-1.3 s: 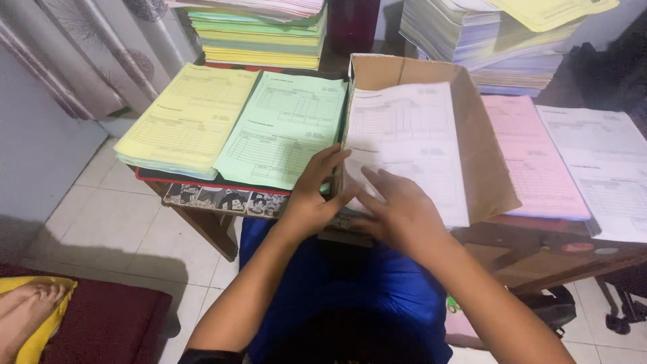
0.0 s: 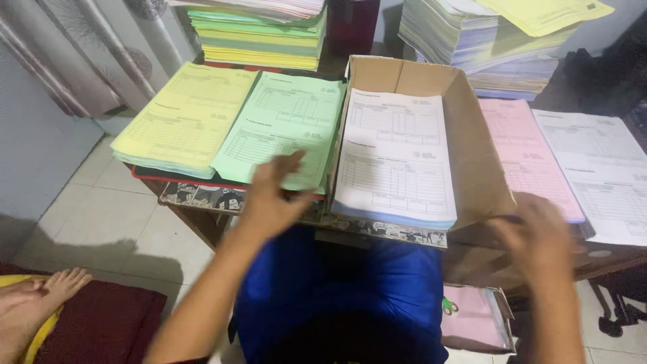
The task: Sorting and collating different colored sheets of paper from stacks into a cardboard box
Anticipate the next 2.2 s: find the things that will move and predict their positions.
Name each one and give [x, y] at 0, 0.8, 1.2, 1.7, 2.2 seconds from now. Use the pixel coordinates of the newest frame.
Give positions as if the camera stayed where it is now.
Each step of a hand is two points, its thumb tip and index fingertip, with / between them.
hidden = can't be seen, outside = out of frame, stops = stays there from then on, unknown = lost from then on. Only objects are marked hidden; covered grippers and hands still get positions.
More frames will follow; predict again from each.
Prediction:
yellow printed sheet: [187, 115] [186, 116] [189, 108] [253, 124] [268, 125]
white printed sheet: [597, 174] [596, 173] [572, 168] [532, 159] [520, 157]
left hand: [315, 193]/[304, 151] [195, 171]/[196, 167] [173, 138]/[172, 138] [281, 166]/[292, 149] [305, 192]/[304, 183]
right hand: [492, 224]/[509, 207] [595, 240]/[596, 241] unknown

